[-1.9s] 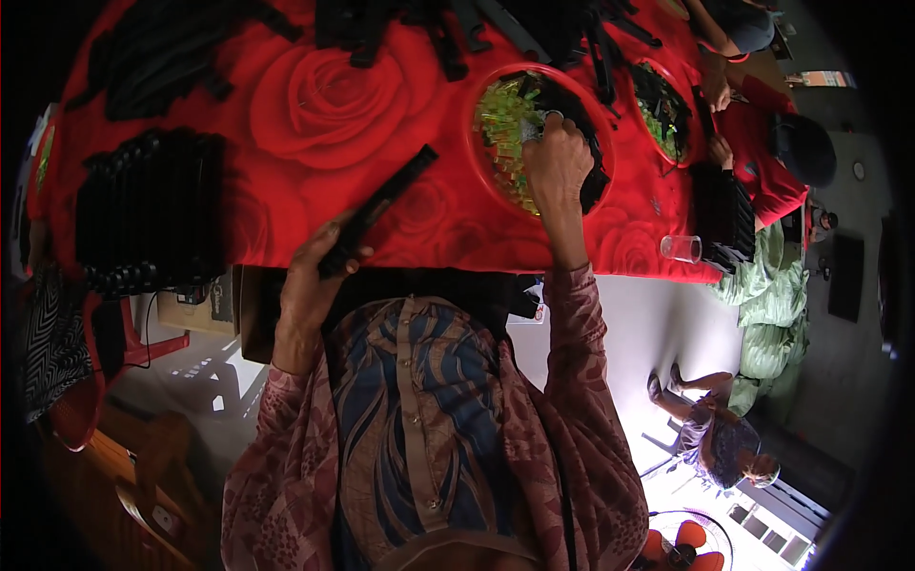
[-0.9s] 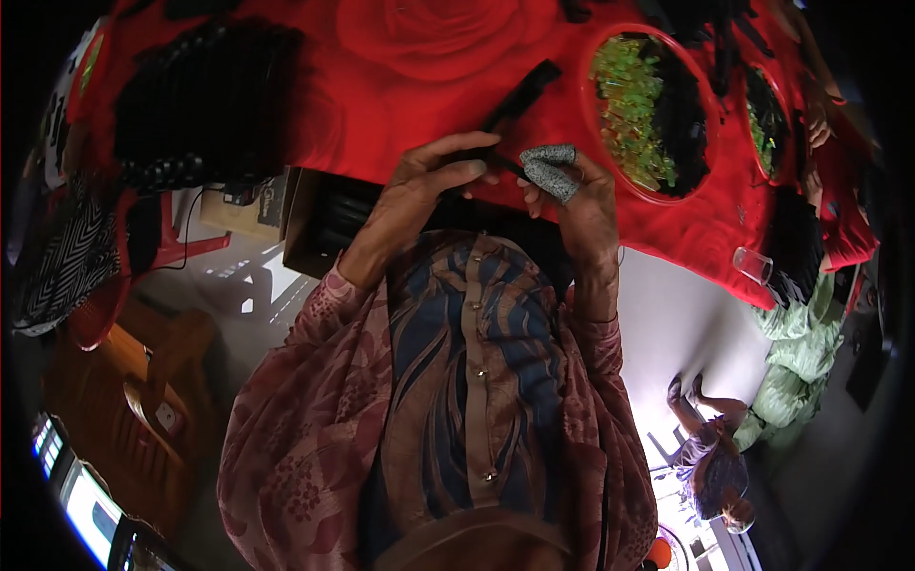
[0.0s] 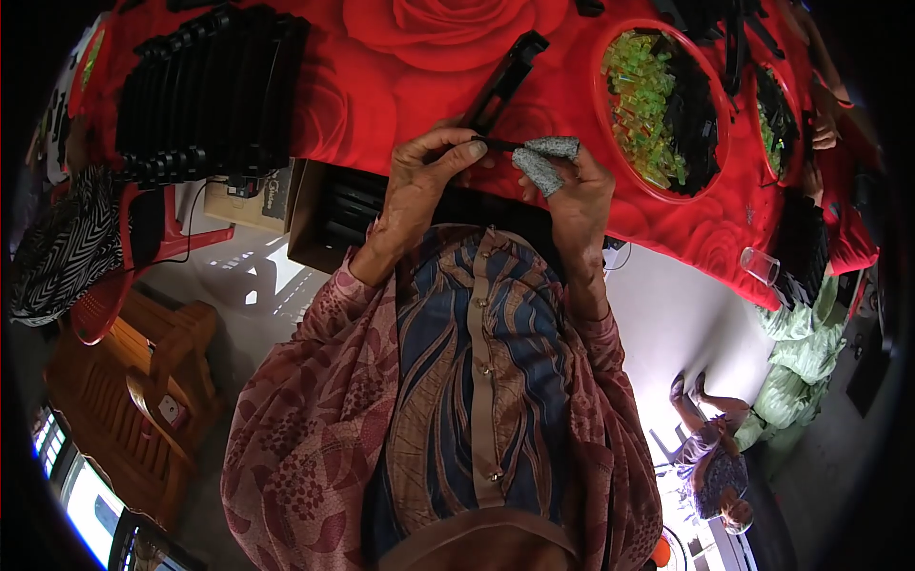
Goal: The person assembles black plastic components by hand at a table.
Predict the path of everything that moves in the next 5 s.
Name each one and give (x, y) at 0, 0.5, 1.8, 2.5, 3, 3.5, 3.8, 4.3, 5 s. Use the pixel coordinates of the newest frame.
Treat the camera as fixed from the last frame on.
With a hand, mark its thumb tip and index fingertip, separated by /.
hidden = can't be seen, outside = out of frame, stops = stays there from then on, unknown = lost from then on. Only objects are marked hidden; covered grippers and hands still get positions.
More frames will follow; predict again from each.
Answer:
long black plastic bracket: (490, 100) (490, 99) (477, 163) (477, 165) (476, 164) (478, 160) (479, 159) (481, 160) (486, 165)
small black plastic insert: (502, 144) (495, 142) (468, 183) (469, 183) (469, 179) (470, 176) (473, 175) (472, 174) hidden
left hand: (477, 148)/(480, 139) (473, 143)/(478, 135) (437, 196)/(446, 171) (447, 193)/(442, 169) (449, 189)/(435, 172) (450, 185)/(437, 173) (452, 182)/(438, 172) (460, 183)/(440, 176) (463, 181)/(439, 177)
right hand: (519, 161)/(526, 145) (512, 154)/(521, 142) (509, 182)/(507, 173) (512, 183)/(525, 180) (495, 177)/(518, 180) (493, 175)/(511, 177) (497, 177)/(514, 178) (503, 183)/(516, 182) (538, 175)/(533, 164)

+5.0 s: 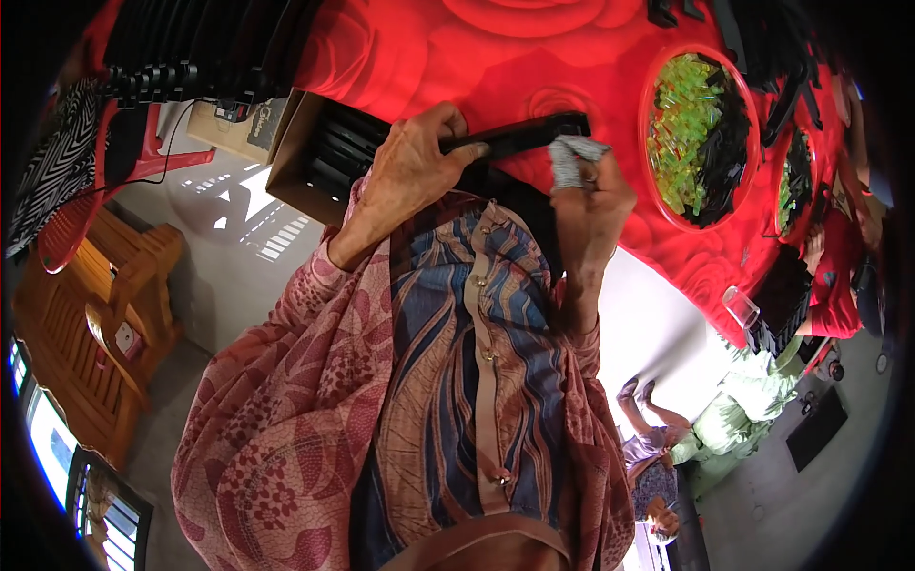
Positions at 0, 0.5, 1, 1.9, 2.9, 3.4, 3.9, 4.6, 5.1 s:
long black plastic bracket: (508, 140) (526, 168) (544, 179) (546, 103) (540, 129) (537, 133) (550, 132) stops
left hand: (479, 150)/(454, 140) (490, 176)/(489, 164) (517, 191)/(503, 192) (500, 137)/(508, 120) (512, 177)/(503, 154) (507, 201)/(499, 130) (506, 209)/(520, 129) (554, 91)/(580, 61) (555, 91)/(581, 65)
right hand: (562, 166)/(560, 153) (602, 127)/(591, 114) (623, 116)/(604, 116) (515, 161)/(539, 142) (530, 174)/(543, 162) (529, 179)/(545, 154) (529, 195)/(550, 173) (513, 210)/(543, 158) (515, 202)/(537, 174)

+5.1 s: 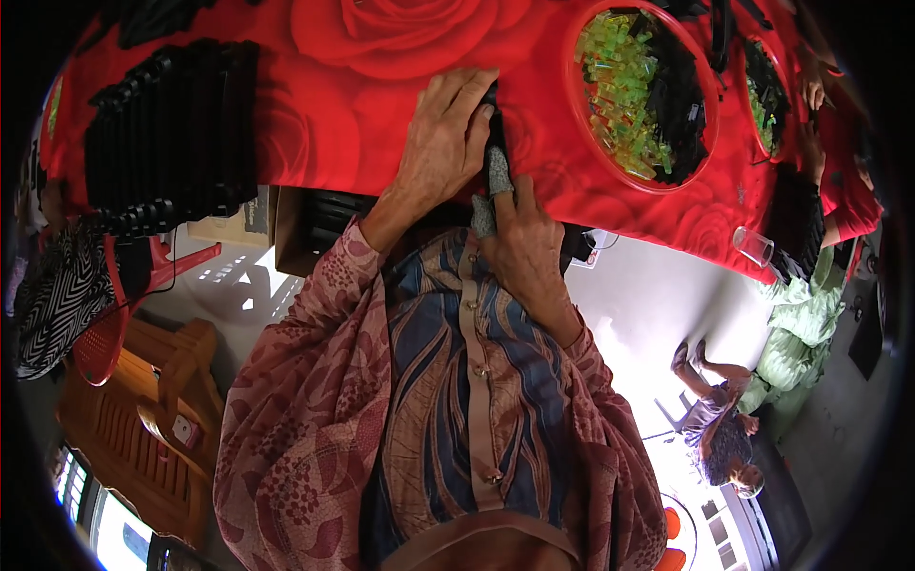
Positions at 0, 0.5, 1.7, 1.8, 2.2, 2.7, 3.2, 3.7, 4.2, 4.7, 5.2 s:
left hand: (481, 108)/(495, 74) (486, 118)/(492, 77) (494, 113)/(496, 74) (491, 114)/(493, 75) (484, 115)/(490, 76) (481, 121)/(489, 79) (487, 112)/(492, 75) (489, 105)/(493, 74) (472, 107)/(490, 75) (475, 106)/(494, 73) (480, 120)/(515, 94)
right hand: (487, 222)/(497, 190) (484, 233)/(499, 194) (491, 228)/(503, 190) (489, 228)/(501, 194) (491, 215)/(498, 200) (492, 218)/(496, 207) (483, 218)/(498, 191) (497, 235)/(509, 211) (509, 222)/(521, 213) (547, 180)/(526, 146) (534, 181)/(525, 157)

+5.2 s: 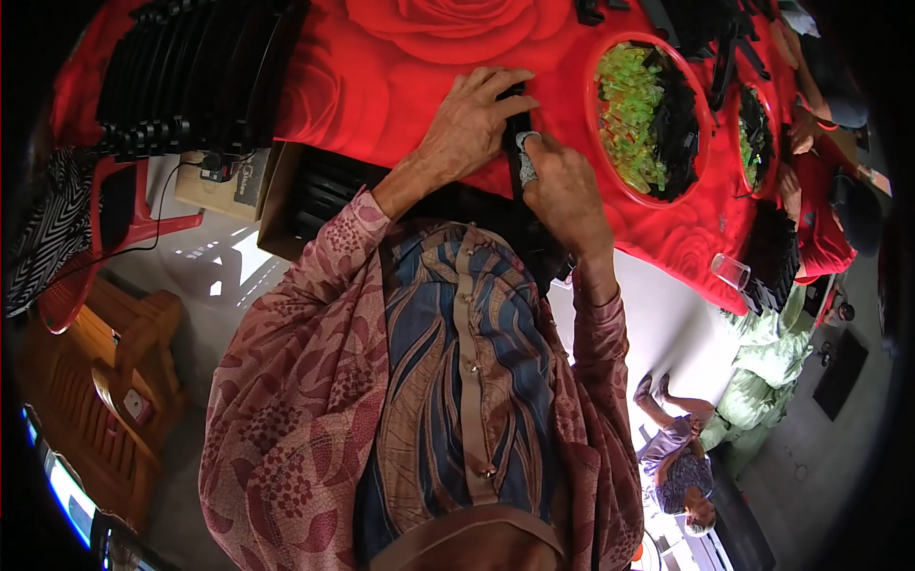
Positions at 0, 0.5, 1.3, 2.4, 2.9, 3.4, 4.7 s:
left hand: (496, 118)/(533, 99) (496, 115)/(524, 103) (472, 170)/(485, 125) (486, 177)/(498, 141) (476, 178)/(473, 151) (479, 213)/(483, 168) (517, 243)/(550, 224)
right hand: (538, 179)/(533, 156) (553, 202)/(546, 185) (526, 233)/(525, 213) (539, 226)/(540, 207) (532, 211)/(545, 195) (492, 223)/(503, 195) (484, 244)/(481, 226)

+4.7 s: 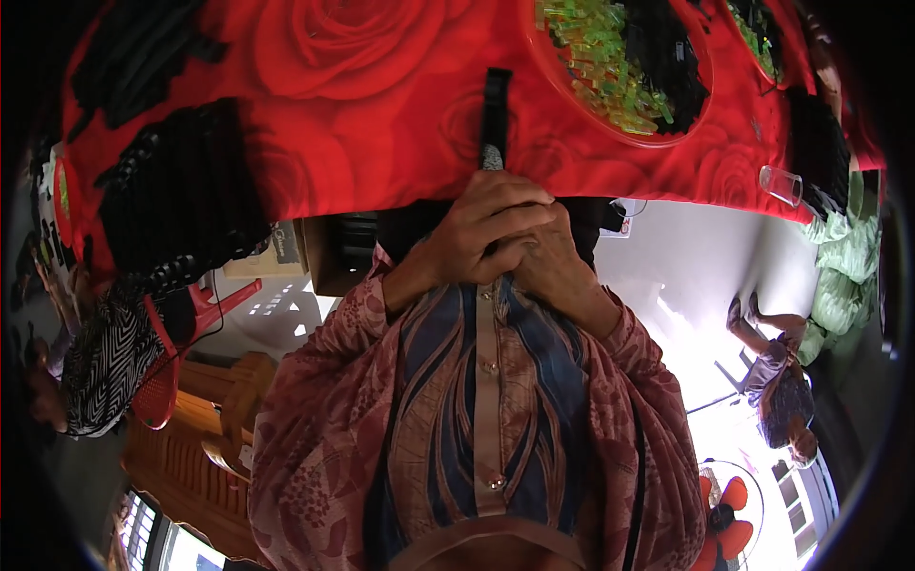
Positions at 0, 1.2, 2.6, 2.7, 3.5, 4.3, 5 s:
left hand: (523, 241)/(548, 213) (476, 226)/(472, 153) (477, 210)/(483, 157) (476, 213)/(483, 158) (467, 198)/(480, 159) (466, 198)/(486, 160) (474, 192)/(473, 160)
right hand: (500, 243)/(490, 226) (495, 235)/(498, 196) (515, 195)/(519, 168) (512, 194)/(516, 167) (526, 179)/(523, 155) (514, 143)/(520, 143) (533, 163)/(524, 148)

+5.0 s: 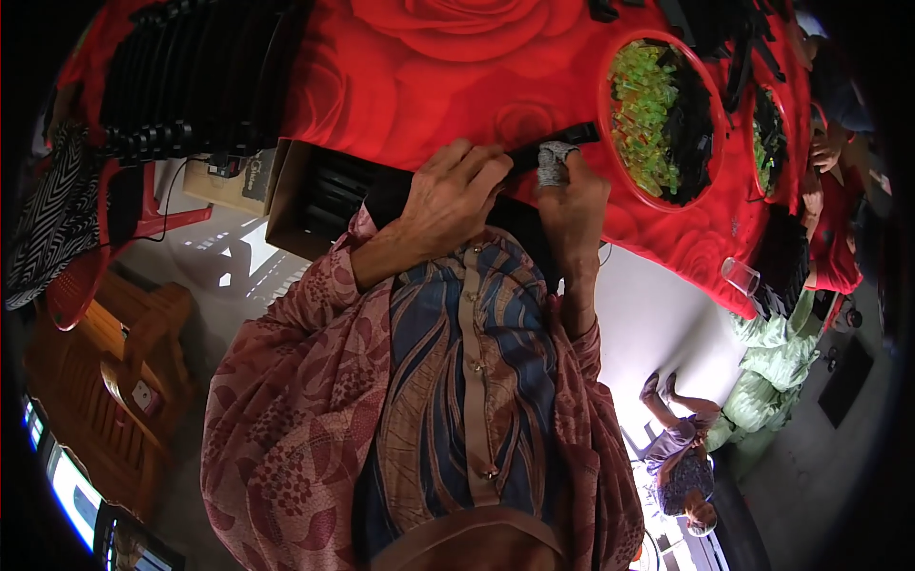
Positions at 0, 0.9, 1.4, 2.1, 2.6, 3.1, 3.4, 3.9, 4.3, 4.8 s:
long black plastic bracket: (523, 157) (532, 155) (516, 165) (328, 239) (328, 228) hidden hidden hidden hidden hidden
long black plastic bracket: hidden hidden hidden hidden hidden outside outside outside outside (525, 52)
left hand: (491, 188)/(507, 158) (493, 188)/(508, 153) (486, 197)/(485, 158) (323, 244)/(325, 247) (334, 235)/(331, 237) (355, 221)/(348, 224) (330, 237)/(322, 231) (529, 87)/(536, 78) (570, 21)/outside (475, 124)/(504, 89)
right hand: (552, 183)/(550, 167) (563, 182)/(550, 157) (582, 175)/(581, 165) (577, 162)/(582, 155) (578, 159)/(582, 153) (556, 167)/(565, 161) (546, 167)/(558, 160) (533, 170)/(546, 164) (532, 170)/(545, 160) (536, 179)/(549, 174)

